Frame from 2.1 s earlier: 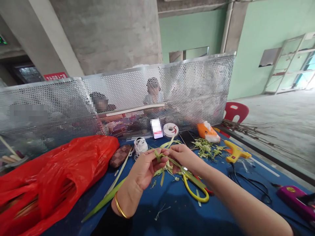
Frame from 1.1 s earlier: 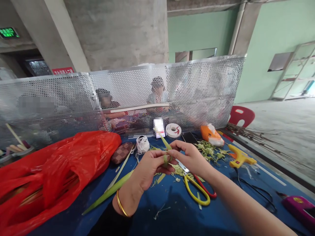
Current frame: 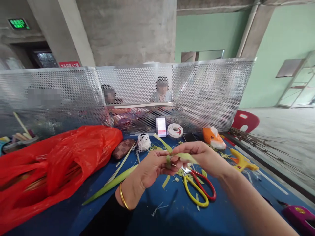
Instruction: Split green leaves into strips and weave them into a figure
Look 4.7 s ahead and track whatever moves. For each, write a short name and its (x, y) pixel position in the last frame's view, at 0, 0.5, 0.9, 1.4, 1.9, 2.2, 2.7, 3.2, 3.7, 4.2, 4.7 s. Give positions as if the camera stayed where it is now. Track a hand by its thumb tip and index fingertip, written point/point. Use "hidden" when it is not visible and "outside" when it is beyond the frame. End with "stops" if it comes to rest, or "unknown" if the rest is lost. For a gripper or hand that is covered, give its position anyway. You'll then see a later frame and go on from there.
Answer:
left hand: (178, 158)/(178, 160) (177, 156)/(180, 159) (178, 158)/(180, 160) (176, 156)/(179, 158) (175, 156)/(181, 157) (173, 158)/(183, 156) (174, 156)/(182, 155) (174, 154)/(180, 153) (173, 155)/(179, 154) (176, 157)/(182, 156) (174, 155)/(179, 154)
right hand: (179, 156)/(174, 156) (177, 146)/(177, 149) (186, 148)/(183, 149) (180, 151)/(183, 157) (184, 149)/(187, 154) (184, 149)/(187, 154) (180, 148)/(183, 154) (182, 144)/(175, 146) (184, 150)/(185, 155) (178, 149)/(179, 156) (177, 150)/(175, 154)

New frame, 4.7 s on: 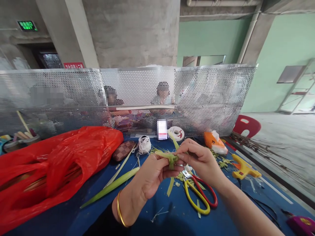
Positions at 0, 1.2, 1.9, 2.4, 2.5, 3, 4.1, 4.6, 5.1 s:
woven green leaf strips: (172, 159) (172, 160) (166, 169) (154, 188) (154, 186) (159, 188) (166, 195) (160, 186) (158, 182)
left hand: (176, 159)/(181, 158) (173, 160)/(180, 158) (165, 165)/(175, 170) (155, 178)/(164, 186) (153, 178)/(163, 184) (157, 180)/(167, 185) (169, 189)/(169, 203) (162, 183)/(166, 187) (162, 186)/(164, 184)
right hand: (180, 154)/(178, 158) (181, 155)/(182, 158) (168, 163)/(171, 167) (160, 180)/(160, 185) (162, 178)/(161, 177) (164, 187)/(157, 181) (171, 179)/(173, 187) (175, 176)/(175, 177) (154, 201)/(156, 217)

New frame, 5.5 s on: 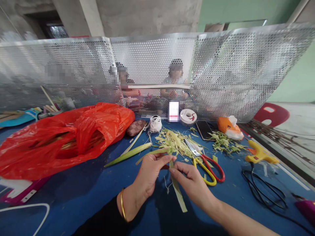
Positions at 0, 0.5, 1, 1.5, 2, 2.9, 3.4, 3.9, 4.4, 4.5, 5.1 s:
woven green leaf strips: (170, 153) (168, 153) (165, 154) (176, 164) (180, 172) (187, 181) (186, 179) (183, 175) (174, 166) (176, 167) (169, 160)
left hand: (175, 156)/(174, 154) (169, 153)/(168, 149) (172, 154)/(170, 151) (184, 167)/(178, 172) (192, 179)/(187, 186) (197, 184)/(197, 200) (194, 177)/(189, 190) (193, 176)/(189, 186) (182, 163)/(181, 170) (184, 167)/(183, 173) (173, 155)/(174, 156)
right hand: (170, 167)/(179, 180) (167, 174)/(178, 186) (175, 165)/(179, 174) (177, 156)/(182, 165) (176, 164)/(178, 168) (175, 163)/(180, 169) (175, 161)/(180, 167) (179, 156)/(177, 159) (176, 158)/(180, 165) (176, 159)/(181, 165) (169, 166)/(176, 169)

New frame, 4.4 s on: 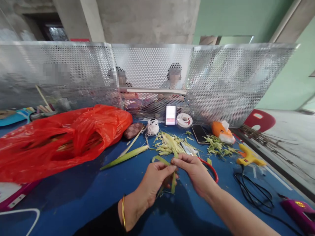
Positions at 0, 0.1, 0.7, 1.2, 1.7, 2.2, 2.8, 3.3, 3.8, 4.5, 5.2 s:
woven green leaf strips: (171, 168) (173, 169) (166, 162) (167, 161) (170, 164) (170, 164) (169, 162) (170, 163) (175, 168) (174, 176) (177, 175)
left hand: (178, 165)/(177, 172) (181, 169)/(179, 175) (170, 157)/(171, 159) (172, 160)/(172, 158) (172, 162)/(172, 161) (173, 164)/(172, 161) (172, 162)/(173, 162) (171, 162)/(171, 156) (179, 170)/(178, 175) (184, 176)/(183, 186) (181, 171)/(179, 184)
right hand: (173, 160)/(176, 167) (173, 161)/(177, 167) (166, 168)/(172, 171) (168, 165)/(171, 165) (165, 171)/(170, 179) (164, 180)/(177, 187) (164, 177)/(172, 186) (163, 178)/(173, 189) (175, 161)/(179, 168) (173, 167)/(179, 173) (174, 162)/(179, 169)

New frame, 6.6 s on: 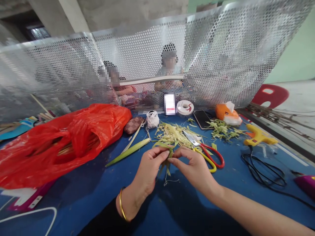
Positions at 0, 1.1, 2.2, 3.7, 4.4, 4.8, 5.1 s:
woven green leaf strips: (170, 154) (169, 153) (172, 155) (169, 155) (174, 159) stops
left hand: (172, 151)/(173, 149) (171, 151)/(170, 149) (174, 156)/(172, 152) (170, 151)/(168, 150) (179, 157)/(178, 162) (182, 161)/(178, 163) (180, 161)/(176, 161)
right hand: (169, 158)/(173, 164) (171, 160)/(176, 164) (167, 166)/(170, 170) (171, 162)/(177, 174) (174, 152)/(179, 159) (177, 151)/(182, 158) (179, 148)/(184, 153)

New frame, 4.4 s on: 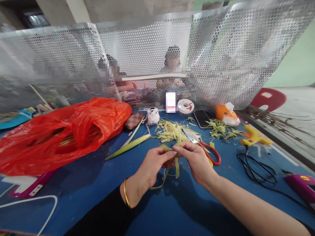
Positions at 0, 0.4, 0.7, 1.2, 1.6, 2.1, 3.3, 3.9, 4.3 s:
woven green leaf strips: (174, 153) (174, 156) (173, 155) (175, 138) (166, 118) (169, 125) (168, 120) (162, 116) (157, 113)
left hand: (179, 151)/(178, 157) (181, 156)/(177, 157) (180, 156)/(175, 156) (180, 140)/(179, 141) (170, 118)/(169, 118) (170, 124)/(169, 121) (169, 117)/(167, 120) (161, 113)/(162, 116) (155, 111)/(155, 112)
right hand: (174, 147)/(179, 154) (177, 146)/(182, 153) (179, 143)/(183, 149) (194, 122)/(193, 127) (176, 121)/(177, 129) (167, 132)/(174, 140) (170, 128)/(173, 135) (174, 122)/(177, 129) (180, 119)/(182, 126)

